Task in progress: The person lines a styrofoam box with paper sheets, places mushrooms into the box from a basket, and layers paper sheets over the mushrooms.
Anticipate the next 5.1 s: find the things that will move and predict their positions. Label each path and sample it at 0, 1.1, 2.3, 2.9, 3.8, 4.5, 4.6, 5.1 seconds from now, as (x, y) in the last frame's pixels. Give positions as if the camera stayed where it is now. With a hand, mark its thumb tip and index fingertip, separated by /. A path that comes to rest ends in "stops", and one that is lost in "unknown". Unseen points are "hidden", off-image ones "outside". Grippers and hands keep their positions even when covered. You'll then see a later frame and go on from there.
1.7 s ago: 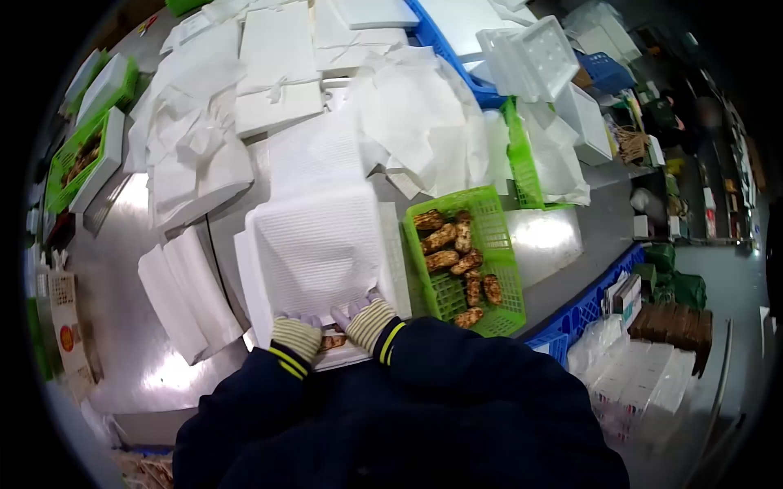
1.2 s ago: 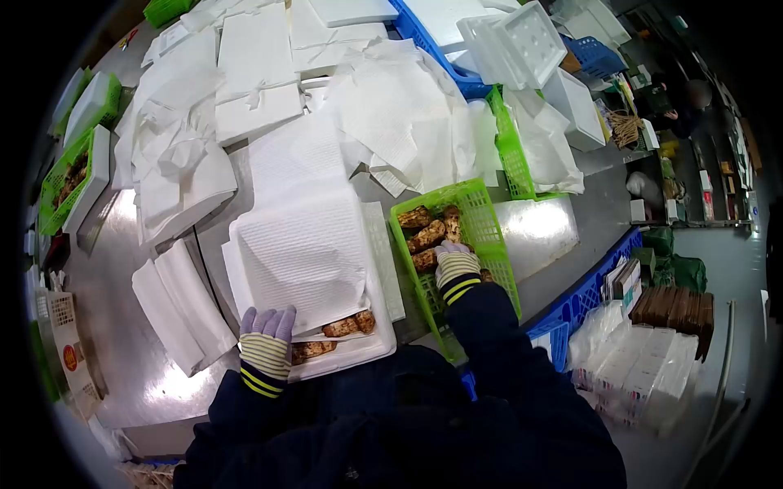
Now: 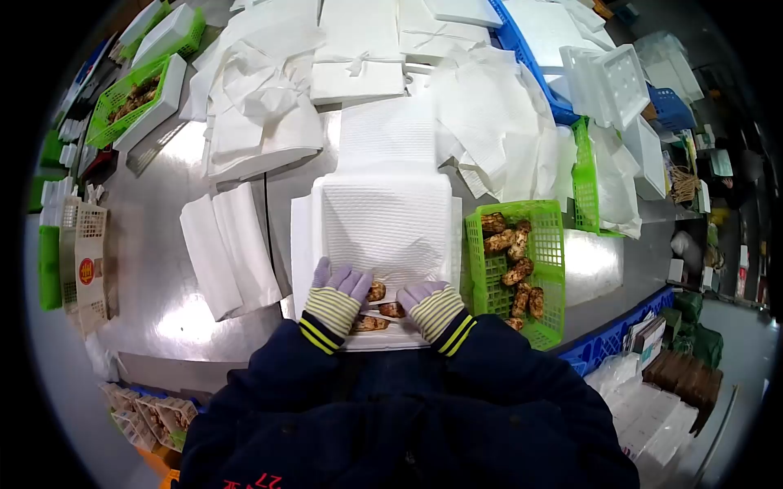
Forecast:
left hand: (363, 300)/(365, 273) (357, 304)/(363, 269) (374, 312)/(385, 292) (345, 280)/(323, 236) (343, 288)/(327, 271) (365, 303)/(373, 283) (368, 305)/(378, 283) (364, 302)/(380, 276)
right hand: (410, 310)/(405, 295) (377, 307)/(376, 284) (446, 254)/(460, 229) (441, 279)/(445, 254) (424, 294)/(436, 285) (393, 298)/(396, 284) (390, 301)/(399, 291) (496, 276)/(495, 263)

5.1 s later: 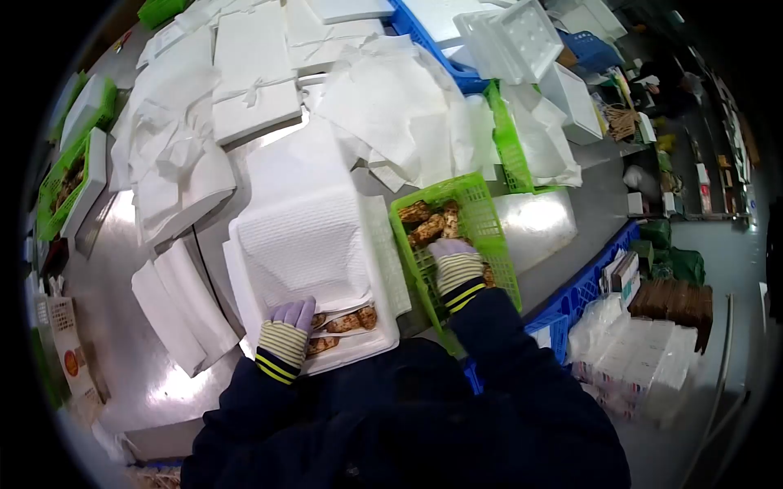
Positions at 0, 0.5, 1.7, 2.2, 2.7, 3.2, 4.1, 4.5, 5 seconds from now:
long white ribbed paper sheet: (301, 226) (295, 235) (300, 234) (310, 222) (317, 233) (309, 244) (304, 245) stops
brown mottled mushroom: (438, 257) (417, 260) (345, 295) (338, 301) stops
left hand: (306, 326)/(311, 299) (313, 331)/(317, 307) (331, 319)/(338, 293) (284, 301)/(246, 266) (280, 311)/(251, 277) (289, 314)/(271, 293) (300, 315)/(296, 304) (293, 327)/(290, 307) (270, 320)/(252, 295)
right hand: (433, 265)/(428, 252) (398, 288)/(401, 252) (374, 258)/(373, 237) (369, 267)/(369, 255) (358, 289)/(368, 258) (352, 285)/(361, 274) (346, 299)/(338, 286) (394, 252)/(390, 247) (421, 232)/(429, 209)

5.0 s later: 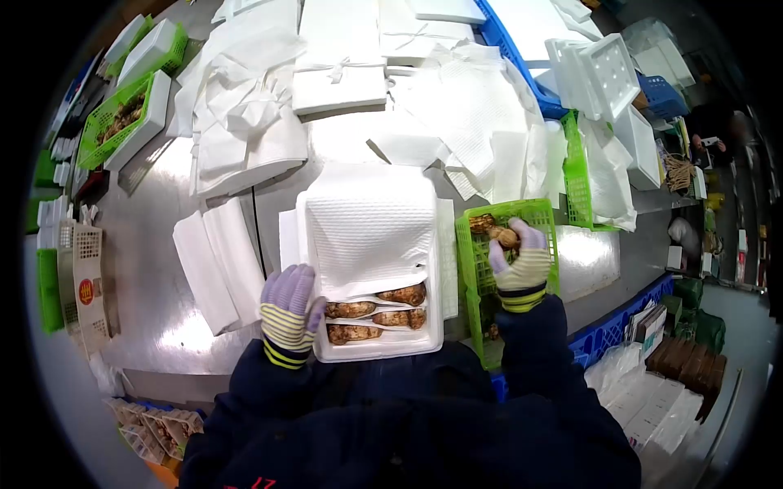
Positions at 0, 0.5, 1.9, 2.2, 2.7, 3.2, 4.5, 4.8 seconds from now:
long white ribbed paper sheet: (371, 235) (371, 235) (386, 220) (368, 230) (366, 233) (363, 231) (366, 223) (366, 223)
brown tapered mushroom: (503, 236) (360, 282) (356, 288) stops
stubby brown mushroom: (481, 224) (481, 224) (481, 224) (481, 224) (481, 224) (481, 224) (392, 268) (398, 268)
left hand: (326, 299)/(315, 271) (342, 290)/(349, 268) (339, 270)/(322, 236) (336, 279)/(312, 245) (330, 274)/(313, 256) (345, 292)/(349, 272) (355, 295)/(357, 277) (355, 294)/(357, 274)
right hand: (491, 246)/(504, 225) (395, 294)/(389, 275) (427, 287)/(429, 261) (418, 278)/(419, 256) (415, 273)/(423, 267) (405, 283)/(408, 255) (407, 286)/(406, 256) (413, 266)/(416, 239)

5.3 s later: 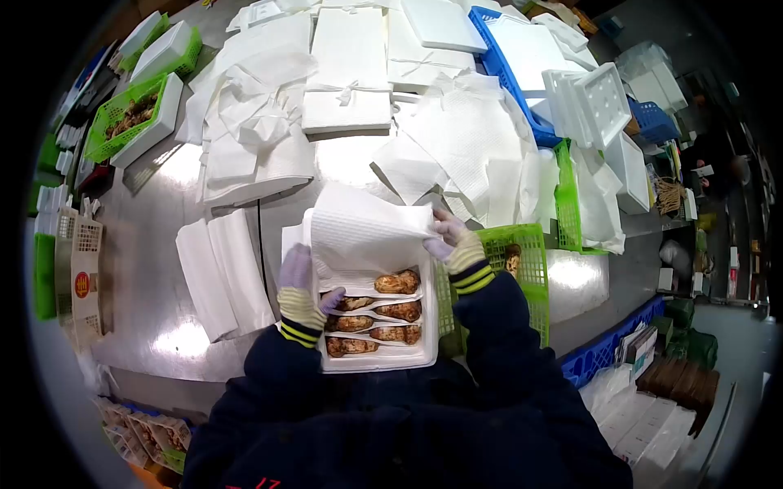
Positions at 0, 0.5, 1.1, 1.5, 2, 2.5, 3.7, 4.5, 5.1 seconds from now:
long white ribbed paper sheet: (371, 237) (375, 242) (372, 246) (374, 242) (372, 239) (372, 239) (364, 262) (373, 252) (373, 247)
pale mushroom with dark cap: (513, 259) (513, 259) (513, 259) (513, 259) (513, 259) (497, 247) (353, 278) stops
left hand: (342, 289)/(313, 248) (329, 269)/(301, 235) (334, 278)/(320, 256) (370, 295)/(369, 278) (339, 295)/(347, 277) (285, 282)/(284, 260) (329, 266)/(313, 224) (331, 256)/(315, 222) (361, 279)/(366, 259)
right hand: (423, 243)/(423, 229) (410, 278)/(429, 233) (407, 273)/(418, 265) (414, 279)/(421, 255) (444, 276)/(449, 258) (488, 271)/(500, 249) (416, 291)/(414, 268) (410, 267)/(420, 260) (399, 276)/(393, 257)

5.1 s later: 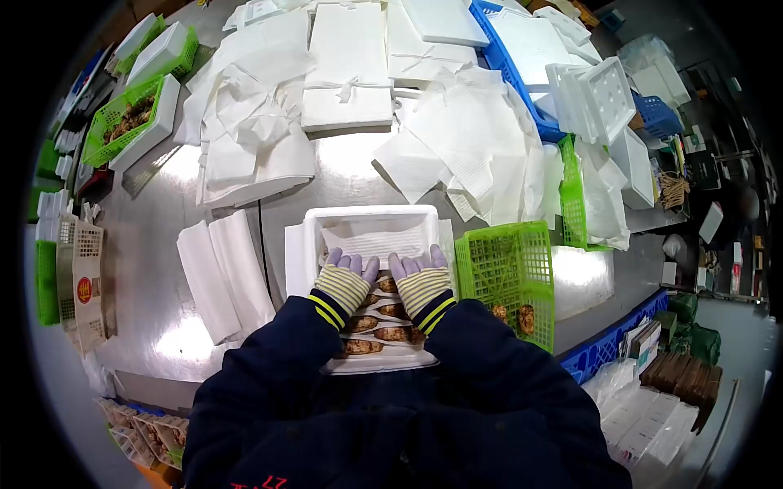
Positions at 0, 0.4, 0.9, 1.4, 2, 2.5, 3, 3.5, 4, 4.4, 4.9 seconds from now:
white ribbed paper sheet: (409, 170) (409, 170) (409, 170) (409, 170) (412, 162) (437, 130) (395, 204) (383, 197) (375, 184) (375, 212) (373, 209)
left hand: (364, 279)/(370, 259) (352, 280)/(366, 261) (324, 276)/(319, 250) (348, 275)/(344, 245) (347, 272)/(343, 245) (347, 255)/(302, 201) (315, 201)/(318, 194) (310, 178)/(312, 164) (326, 263)/(335, 259) (332, 260)/(336, 255) (336, 283)/(346, 261)
right hand: (403, 276)/(396, 257) (402, 282)/(402, 266) (408, 280)/(402, 261) (523, 211)/(524, 210) (436, 149)/(443, 144) (483, 173)/(478, 166) (482, 206)/(466, 184) (454, 168)/(446, 154) (430, 258)/(423, 251) (419, 274)/(419, 267) (503, 310)/(513, 289)

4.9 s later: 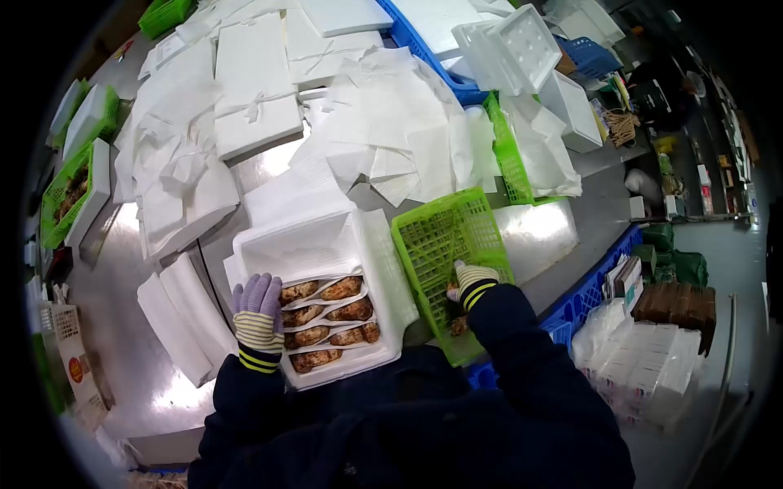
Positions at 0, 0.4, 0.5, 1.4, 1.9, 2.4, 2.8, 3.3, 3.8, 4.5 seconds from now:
white ribbed paper sheet: (297, 222) (297, 222) (297, 222) (290, 214) (298, 216) (293, 228) (296, 238) (297, 240) (297, 240) (290, 228)
slender brown mushroom: (455, 291) (384, 247) (338, 261) (337, 260) (328, 265) stops
short brown mushroom: (458, 325) hidden hidden hidden hidden hidden hidden (462, 323) (410, 278) (283, 271)
left hand: (273, 303)/(276, 280) (283, 302)/(283, 275) (289, 301)/(289, 275) (312, 287)/(307, 253) (268, 267)/(243, 233) (279, 264)/(280, 252) (265, 287)/(272, 268) (261, 297)/(268, 270) (269, 304)/(270, 275) (267, 286)/(270, 258)
right hand: (458, 287)/(464, 263) (388, 269)/(383, 233) (351, 276)/(342, 246) (338, 206)/(352, 196) (340, 235)/(343, 222) (335, 245)/(335, 214) (337, 275)/(332, 249) (475, 319)/(472, 308) (421, 296)/(420, 262) (318, 270)/(314, 254)

